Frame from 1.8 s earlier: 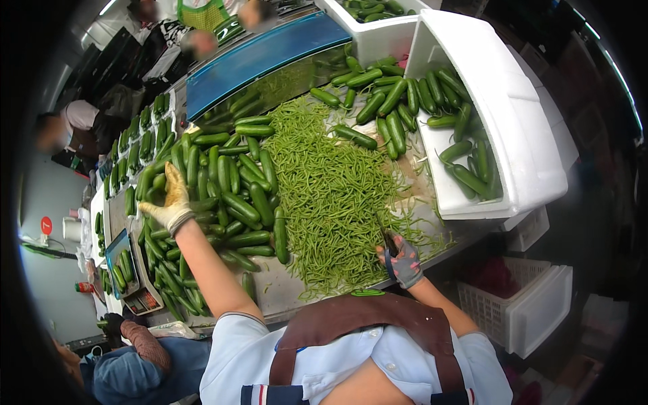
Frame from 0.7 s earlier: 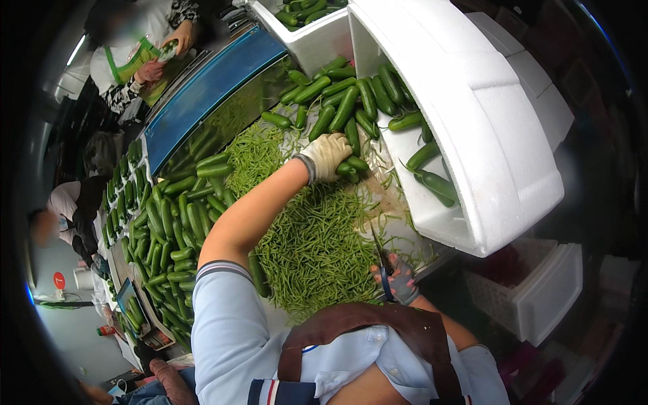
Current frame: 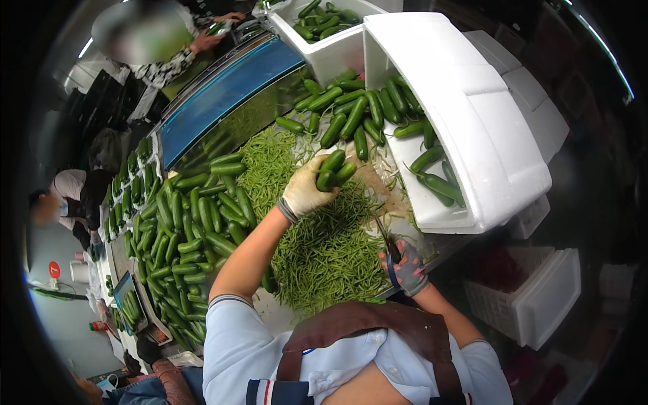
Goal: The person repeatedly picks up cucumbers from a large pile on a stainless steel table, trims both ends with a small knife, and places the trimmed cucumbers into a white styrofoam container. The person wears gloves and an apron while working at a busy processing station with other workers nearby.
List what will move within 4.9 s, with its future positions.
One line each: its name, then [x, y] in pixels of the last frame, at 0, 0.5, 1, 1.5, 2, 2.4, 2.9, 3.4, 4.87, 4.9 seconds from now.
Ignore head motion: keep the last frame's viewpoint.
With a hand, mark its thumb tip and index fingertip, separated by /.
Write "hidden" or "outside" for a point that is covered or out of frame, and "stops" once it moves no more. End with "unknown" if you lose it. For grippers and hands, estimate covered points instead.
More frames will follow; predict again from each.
blue-handled scissors: [390, 248] [380, 235] [354, 240] [362, 256] [389, 272] [412, 274] [401, 264] [385, 229] [407, 277] [409, 276]
handful of green cucumbers: [334, 171] [325, 201] [305, 222] [237, 236] hidden hidden hidden hidden hidden hidden
pair of green cucumbers: [440, 188] [440, 188] [440, 188] [440, 188] [440, 188] [451, 194] [337, 191] [323, 213] hidden hidden
left hand: [339, 189]/[334, 158] [329, 220]/[319, 195] [288, 213]/[309, 206] [222, 241]/[243, 218] [248, 163]/[267, 141] [436, 194]/[437, 186] [340, 191]/[358, 178] [326, 202]/[336, 198] [428, 182]/[418, 148] [431, 183]/[421, 146]
right hand: [403, 239]/[388, 241] [390, 235]/[380, 225] [356, 253]/[357, 236] [371, 247]/[357, 249] [395, 271]/[383, 269] [409, 281]/[404, 273] [400, 270]/[396, 261] [384, 241]/[385, 224] [418, 275]/[400, 272] [421, 273]/[402, 273]

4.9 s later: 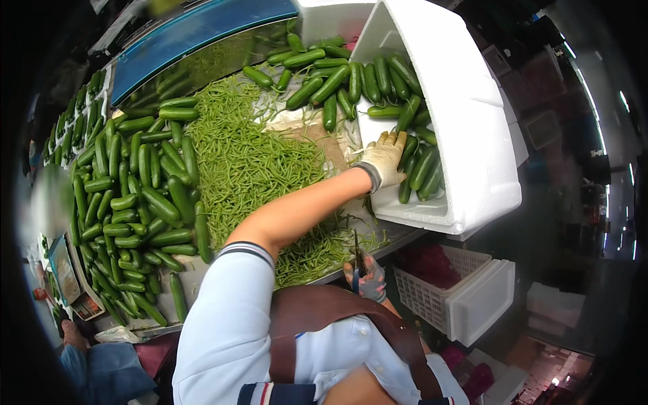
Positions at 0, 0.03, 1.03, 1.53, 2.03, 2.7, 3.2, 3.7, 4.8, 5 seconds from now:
blue-handled scissors: [357, 261] [360, 261] [351, 229] [326, 239] [322, 233] [349, 268] [355, 255] [346, 226] [304, 224] [280, 222]
pair of green cucumbers: [403, 151] [402, 149] [300, 208] [259, 232] [125, 197] hidden hidden hidden hidden hidden
pair of green cucumbers: hidden hidden [396, 180] [396, 180] [396, 180] [396, 180] [345, 171] [296, 227] [225, 196] [246, 204]
left hand: [398, 170]/[396, 134] [400, 172]/[399, 133] [296, 233]/[304, 197] [256, 257]/[266, 223] [136, 210]/[137, 191] [364, 178]/[378, 152] [340, 191]/[344, 174] [286, 249]/[296, 229] [203, 179]/[235, 172] [223, 184]/[255, 181]
right hand: [370, 261]/[351, 255] [373, 260]/[353, 257] [358, 215]/[343, 219] [323, 230]/[314, 231] [328, 223]/[311, 237] [350, 263]/[338, 263] [365, 249]/[348, 253] [350, 232]/[344, 213] [303, 235]/[302, 216] [288, 239]/[290, 217]

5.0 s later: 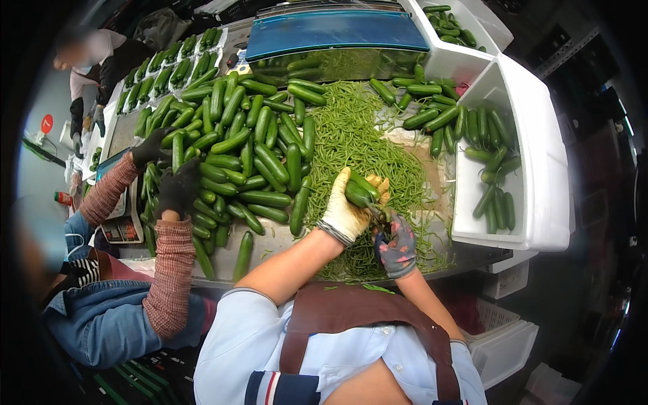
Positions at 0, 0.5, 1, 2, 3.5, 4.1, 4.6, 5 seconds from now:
blue-handled scissors: [380, 217] [399, 254] [421, 273] [426, 271] [430, 208] [418, 226] [404, 226] [402, 224]
pair of green cucumbers: [360, 190] [202, 94] hidden hidden hidden hidden hidden hidden
pair of green cucumbers: [487, 208] [487, 208] [487, 208] [472, 225] [391, 226] [395, 186] [391, 183] [384, 184]
left hand: [346, 167]/[371, 175] [220, 102]/[194, 94] [469, 201]/[492, 195] [456, 224]/[471, 216] [394, 208]/[411, 208] [382, 164]/[401, 169] [375, 162]/[398, 167] [367, 162]/[388, 167]
right hand: [382, 233]/[389, 215] [406, 246]/[396, 239] [429, 275]/[419, 269] [433, 268]/[419, 273] [436, 215]/[429, 197] [410, 242]/[432, 221] [405, 237]/[416, 217] [404, 234]/[415, 214]

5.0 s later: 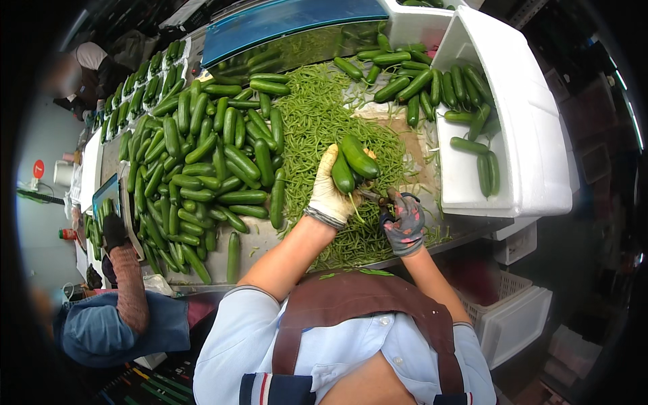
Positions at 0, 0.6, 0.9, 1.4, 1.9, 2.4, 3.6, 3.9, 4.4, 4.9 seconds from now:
blue-handled scissors: [382, 202] [379, 211] [367, 206] [374, 219] [408, 250] [415, 257] [417, 235] [416, 211] [420, 218] [412, 185]
pair of green cucumbers: [352, 164] [346, 164] [342, 165] [172, 133] hidden hidden hidden hidden hidden hidden
pair of green cucumbers: [488, 174] [488, 174] [488, 174] [488, 174] [488, 174] [488, 179] [382, 151] [360, 148] [435, 78] [388, 155]
green cucumber: [469, 146] [469, 146] [469, 146] [469, 146] [469, 146] [469, 146] [418, 136] [386, 132] hidden hidden
left hand: [330, 145]/[354, 146] [324, 146]/[348, 147] [316, 149]/[339, 147] [149, 143]/[169, 129] [462, 174]/[478, 160] [496, 187]/[509, 171] [374, 119]/[404, 137] [362, 112]/[374, 135] [420, 52]/[441, 54] [371, 130]/[387, 128]
right hand: [386, 213]/[394, 191] [378, 222]/[389, 197] [368, 216]/[376, 194] [384, 214]/[371, 212] [409, 255]/[403, 245] [417, 257]/[411, 247] [426, 232]/[414, 229] [428, 208]/[413, 206] [432, 217]/[419, 210] [408, 198]/[413, 185]

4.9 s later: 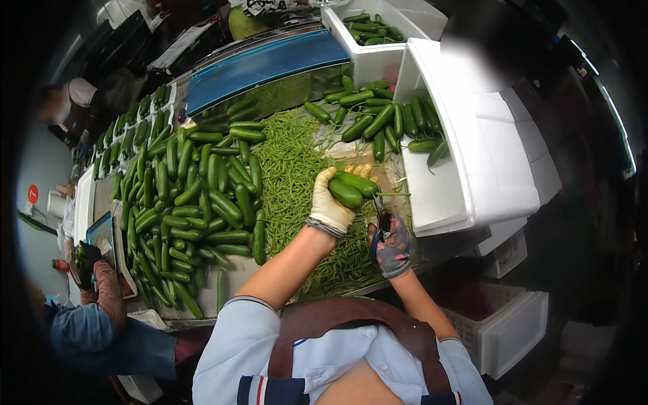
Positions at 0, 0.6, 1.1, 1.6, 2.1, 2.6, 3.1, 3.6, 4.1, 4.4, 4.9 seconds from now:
blue-handled scissors: [382, 215] [359, 228] [367, 247] [370, 264] [374, 266] [367, 263] [393, 212] [379, 219] [368, 228] [359, 227] [349, 234]
pair of green cucumbers: [351, 189] [315, 205] [232, 179] hidden hidden hidden hidden hidden hidden hidden hidden
pair of green cucumbers: [369, 125] [369, 125] [369, 125] [369, 125] [380, 114] [385, 114] [357, 183] [323, 204] [319, 206] [319, 208] [322, 203]
left hand: [334, 168]/[350, 165] [328, 218]/[319, 185] [235, 192]/[229, 164] [342, 133]/[335, 121] [379, 121]/[370, 106] [392, 124]/[383, 110] [355, 159]/[360, 157] [312, 179]/[322, 175] [305, 188]/[314, 189] [300, 191]/[309, 192] [301, 187]/[304, 188]
right hand: [379, 227]/[382, 214] [358, 253]/[365, 227] [365, 243]/[358, 238] [377, 261]/[372, 252] [385, 261]/[372, 262] [378, 254]/[363, 259] [406, 211]/[389, 204] [390, 215]/[378, 216] [382, 231]/[370, 224] [356, 242]/[361, 225] [349, 248]/[350, 233]

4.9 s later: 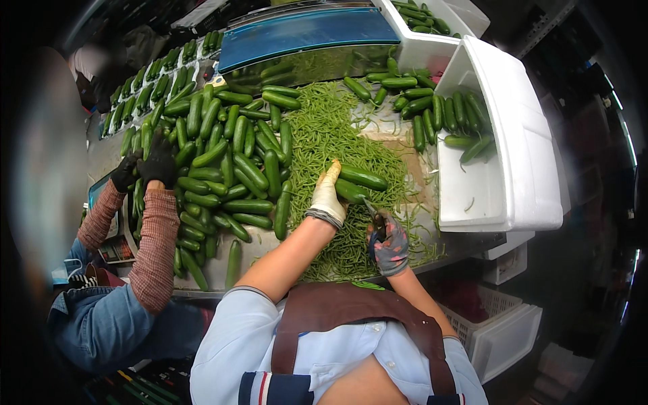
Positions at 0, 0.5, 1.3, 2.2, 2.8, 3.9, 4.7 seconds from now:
blue-handled scissors: [377, 219] [390, 238] [393, 243] [386, 233] [394, 220] [394, 224] [389, 234]
pair of green cucumbers: [356, 183] [196, 129] hidden hidden hidden hidden hidden
pair of green cucumbers: [412, 105] [412, 105] [414, 101] [382, 129] [364, 161] [354, 184] hidden
left hand: [336, 163]/[337, 164] [177, 113]/[173, 109] [415, 113]/[417, 88] [377, 137]/[381, 112] [366, 148]/[382, 138] [345, 165]/[363, 162] [202, 104]/[229, 85]
right hand: [374, 233]/[377, 218] [403, 229]/[388, 231] [398, 242]/[386, 237] [396, 232]/[382, 233] [399, 235]/[397, 221] [401, 226]/[392, 217] [400, 230]/[392, 232]

